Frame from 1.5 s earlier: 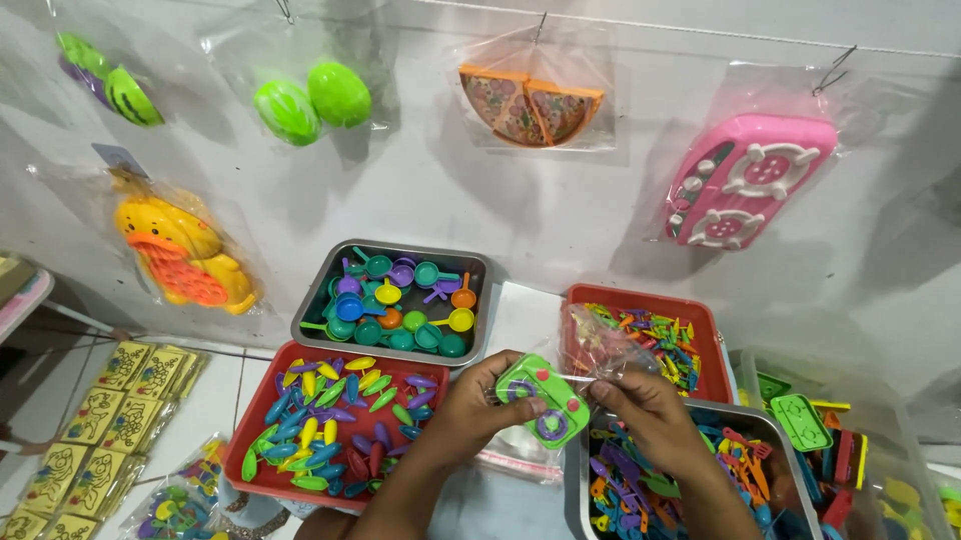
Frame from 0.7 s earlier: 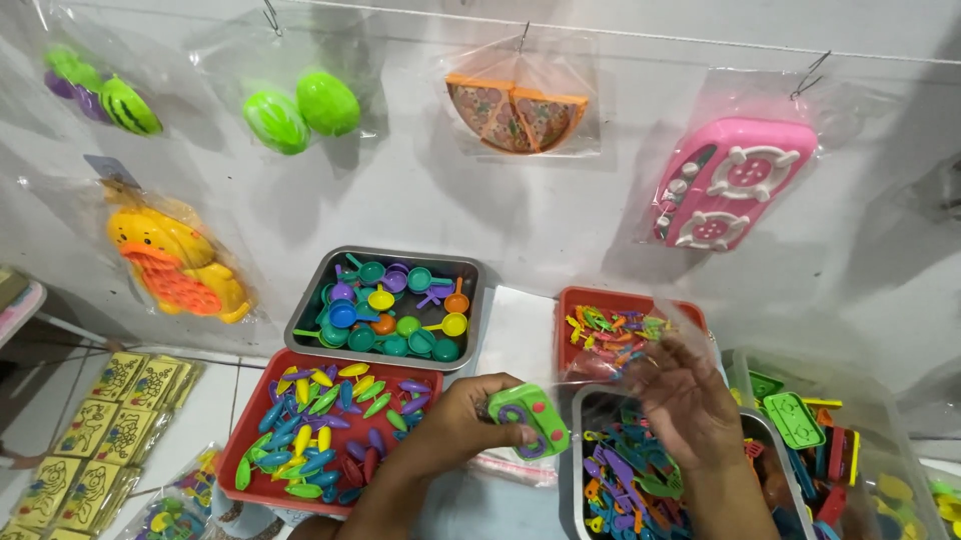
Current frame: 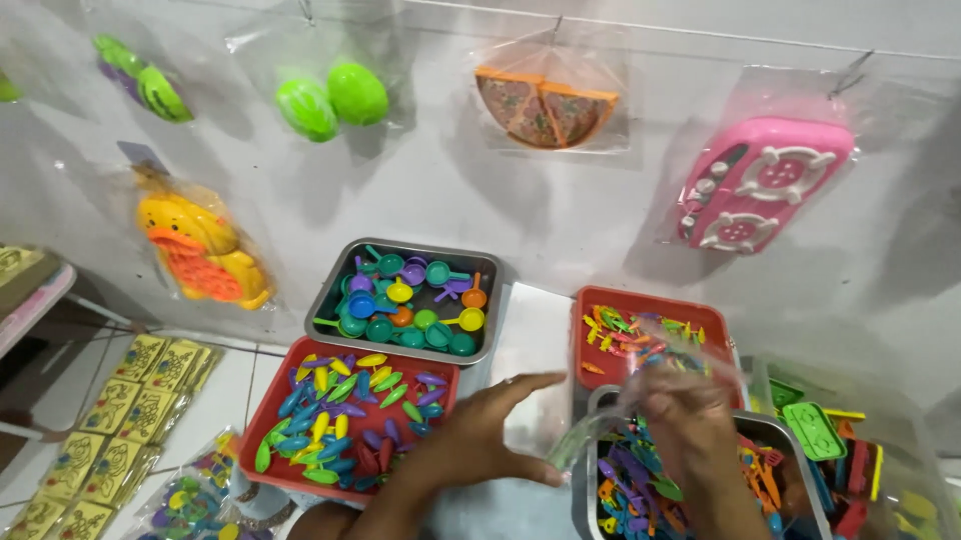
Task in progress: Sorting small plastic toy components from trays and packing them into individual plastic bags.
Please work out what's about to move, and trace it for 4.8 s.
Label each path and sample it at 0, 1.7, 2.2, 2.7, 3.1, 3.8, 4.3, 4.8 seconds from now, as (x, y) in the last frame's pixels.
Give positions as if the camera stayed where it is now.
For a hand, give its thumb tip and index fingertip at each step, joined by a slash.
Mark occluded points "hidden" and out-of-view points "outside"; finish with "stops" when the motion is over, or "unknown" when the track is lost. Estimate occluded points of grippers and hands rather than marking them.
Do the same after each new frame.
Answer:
clear plastic zip bag: (638, 387) hidden hidden hidden (558, 364) (555, 364) (550, 363) (553, 379)
green toy stove with purple burners: (572, 444) hidden hidden hidden (569, 397) (535, 423) (530, 401) (530, 414)
small green toy pot: hidden hidden hidden outside (830, 397) (625, 357) (674, 334) (625, 355)
left hand: (551, 486)/(560, 385) (422, 263)/(429, 273) unknown
right hand: (648, 403)/(643, 371) outside outside outside (838, 416)/(820, 364) (621, 361)/(617, 345) (673, 368)/(697, 323) (632, 390)/(649, 366)

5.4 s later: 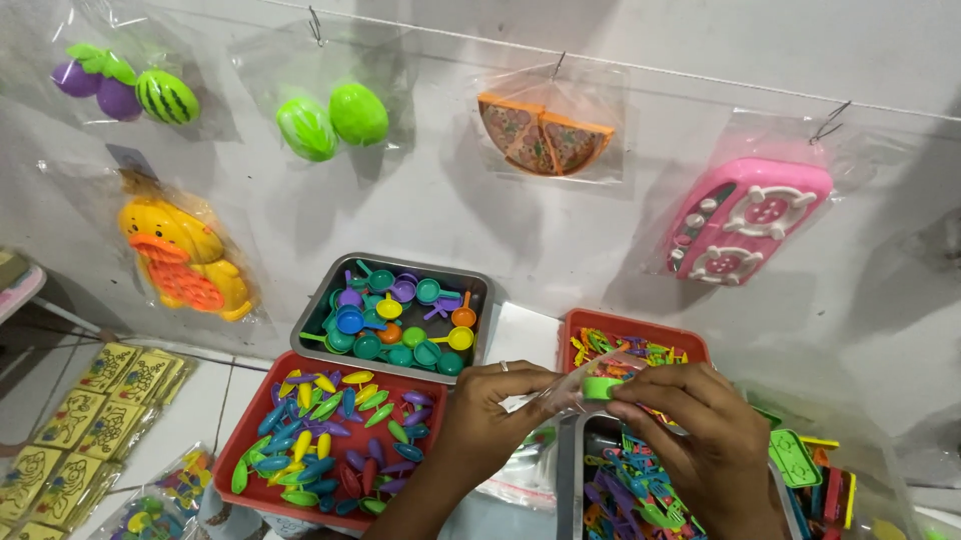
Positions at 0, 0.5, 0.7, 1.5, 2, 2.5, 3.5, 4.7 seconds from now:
clear plastic zip bag: (559, 405) (559, 402) (556, 402) (558, 405) (555, 412) (561, 403) (556, 404) (539, 389)
small green toy pot: (602, 388) (589, 391) (589, 391) (590, 408) (570, 403) (543, 433) (579, 404) (549, 420)
left hand: (570, 403)/(570, 385) (564, 395)/(568, 380) (561, 393)/(566, 381) (567, 399)/(573, 381) (569, 401)/(576, 381) (562, 393)/(566, 372) (549, 404)/(554, 387) (532, 400)/(540, 392)
right hand: (614, 413)/(621, 395) (598, 412)/(605, 392) (592, 418)/(603, 392) (602, 414)/(603, 397) (587, 426)/(598, 408) (576, 439)/(667, 345) (555, 420)/(569, 364) (553, 457)/(554, 372)

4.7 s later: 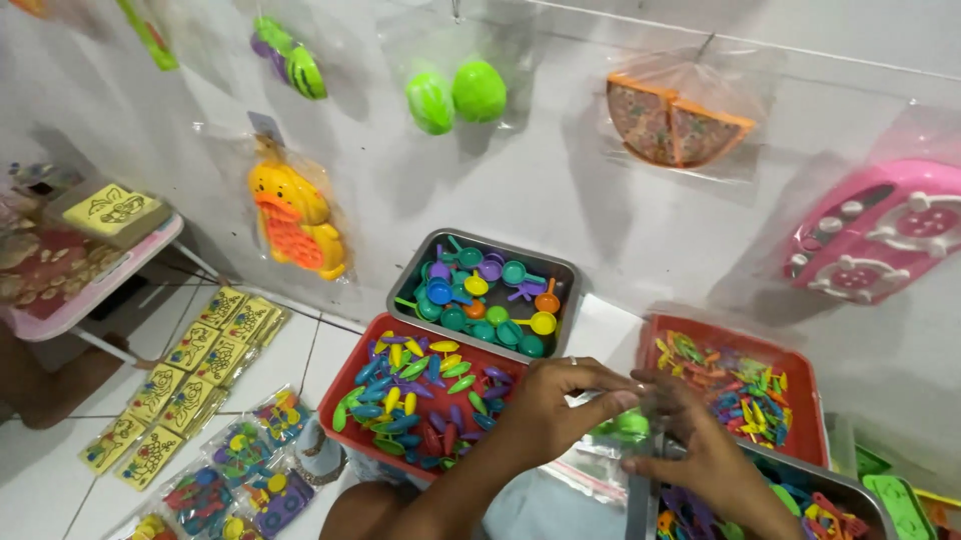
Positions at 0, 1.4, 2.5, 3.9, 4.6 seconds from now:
clear plastic zip bag: (623, 393) (407, 343) (626, 416) (689, 434) (681, 432)
green toy stove with purple burners: (608, 428) (407, 360) (600, 453) (640, 489) (636, 483)
small green toy pot: (632, 426) (422, 346) hidden hidden hidden
yellow toy frying pan: (476, 283) (520, 285) (808, 417) (809, 402) (763, 417)
left hand: (622, 401)/(630, 395) (394, 332)/(403, 308) outside/(767, 539) (715, 441)/(716, 428) (708, 445)/(695, 420)
right hand: (629, 464)/(636, 379) (537, 306)/(533, 293) (781, 424)/(782, 402) (776, 418)/(841, 394) (718, 426)/(763, 392)

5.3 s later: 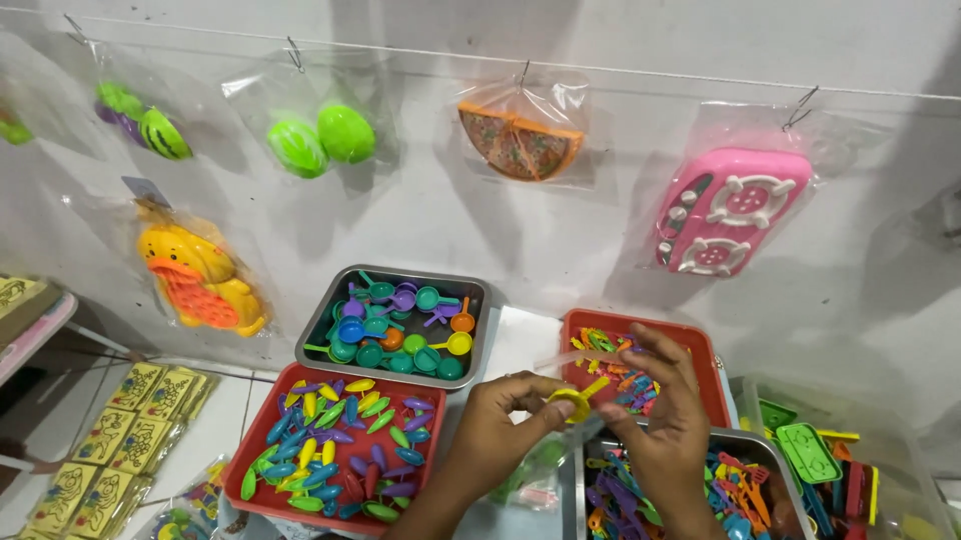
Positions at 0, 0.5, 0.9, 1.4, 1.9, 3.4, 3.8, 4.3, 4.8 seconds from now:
clear plastic zip bag: (559, 413) (563, 404) (554, 407) (545, 404) (541, 405) (196, 310) (139, 310) (349, 242) (574, 336)
green toy stove with purple burners: (526, 476) (529, 476) (533, 451) (521, 454) (521, 458) (253, 380) (200, 409) (366, 402) (548, 430)
small green toy pot: (550, 453) hidden hidden hidden (542, 442) (248, 334) (198, 358) (381, 350) (571, 404)
yellow toy frying pan: (572, 403) (565, 422) (555, 412) (544, 397) (511, 445) (209, 355) (157, 379) (341, 357) (536, 397)
green toy corn pieces: hidden hidden hidden hidden hidden hidden hidden (457, 376) (645, 396)
left hand: (566, 413)/(569, 395) (572, 427)/(574, 407) (558, 410)/(560, 400) (543, 394)/(552, 372) (541, 390)/(552, 372) (230, 350)/(224, 331) (175, 376)/(174, 351) (350, 357)/(365, 335) (547, 399)/(554, 383)
right hand: (593, 407)/(612, 364) (586, 406)/(590, 384) (577, 427)/(608, 357) (568, 419)/(562, 411) (557, 429)/(558, 412) (517, 439)/(515, 419) (396, 424)/(392, 393) (472, 395)/(471, 380) (655, 411)/(657, 371)

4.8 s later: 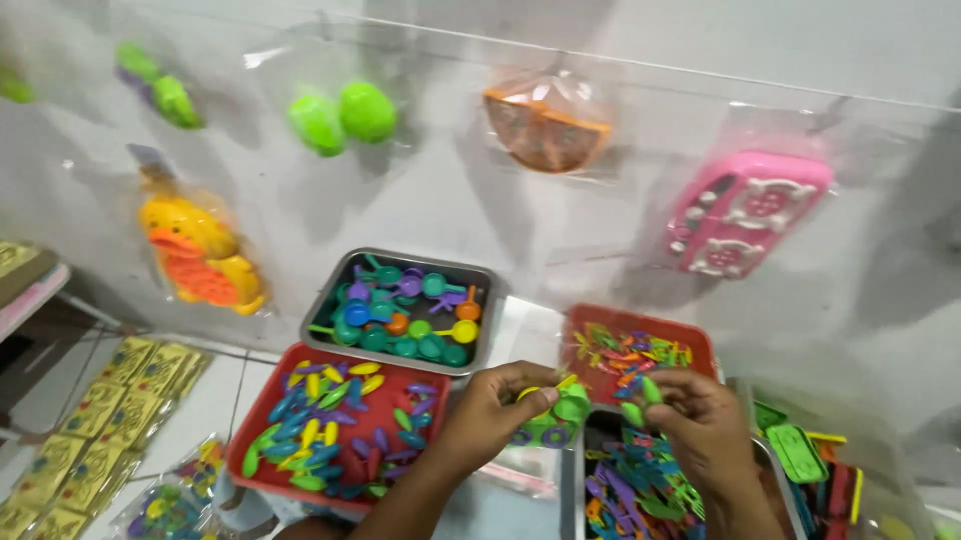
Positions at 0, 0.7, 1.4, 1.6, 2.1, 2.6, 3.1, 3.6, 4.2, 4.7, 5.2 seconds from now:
clear plastic zip bag: (578, 337) (570, 388) (588, 403) (592, 411) (585, 405) (559, 399) (561, 384) (516, 383) (508, 380) (503, 375) (517, 369)
green toy stove with purple burners: (547, 429) (542, 441) hidden hidden hidden (531, 437) (526, 451) (496, 414) (495, 401) (493, 406) (503, 405)
small green toy pot: (571, 405) (570, 432) hidden hidden hidden hidden (555, 441) hidden hidden hidden hidden
yellow toy frying pan: (536, 396) (536, 431) hidden hidden hidden (526, 433) (528, 439) (498, 411) (492, 400) (490, 400) (505, 401)
green toy corn pieces: (643, 401) (599, 403) (667, 408) (639, 402) (612, 407) (545, 426) (563, 410) (529, 386) (518, 381) (514, 383) (525, 384)
left hand: (548, 398)/(555, 383) (551, 382)/(564, 372) (572, 418)/(573, 404) (579, 427)/(580, 413) (580, 417)/(583, 410) (555, 389)/(561, 399) (544, 398)/(552, 354) (504, 366)/(514, 354) (507, 347)/(519, 339) (506, 342)/(516, 329) (515, 351)/(528, 341)
right hand: (651, 417)/(656, 376) (609, 419)/(614, 407) (674, 429)/(688, 394) (655, 426)/(667, 400) (646, 425)/(628, 390) (589, 424)/(589, 372) (561, 432)/(558, 421) (616, 434)/(614, 387) (608, 384)/(610, 349) (623, 390)/(619, 366) (629, 429)/(627, 412)

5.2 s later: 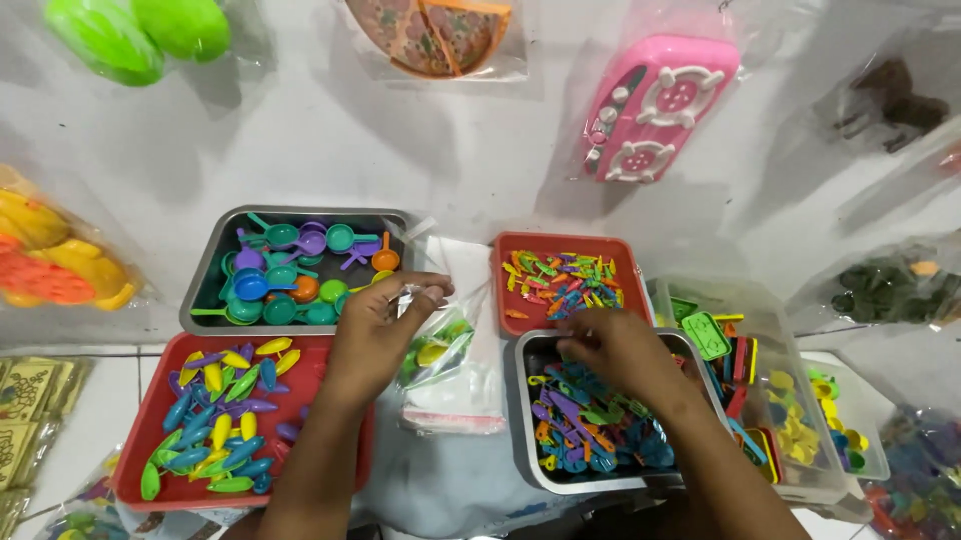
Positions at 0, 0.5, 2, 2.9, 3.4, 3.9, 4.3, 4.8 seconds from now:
clear plastic zip bag: (440, 315) (438, 316) (429, 311) (434, 318) (430, 330) (433, 330) (429, 334) (408, 342)
green toy stove with purple burners: (431, 357) (433, 350) (424, 357) (416, 363) (414, 366) stops
yellow toy frying pan: (432, 353) (425, 357) (414, 368) hidden hidden hidden hidden hidden
small yellow toy utensil: hidden hidden (515, 267) (470, 279) (466, 286) (463, 296) (442, 285) (409, 282)
left hand: (435, 296)/(448, 283) (442, 305)/(452, 288) (436, 300)/(445, 293) (448, 322)/(457, 309) (441, 318)/(453, 304) (439, 320)/(452, 303) (443, 327)/(451, 296) (429, 305)/(436, 276)
right hand: (564, 352)/(561, 336) (529, 294)/(528, 263) (528, 281)/(530, 269) (486, 286)/(483, 274) (495, 294)/(475, 274) (482, 303)/(471, 287) (460, 292)/(441, 277) (424, 284)/(409, 282)

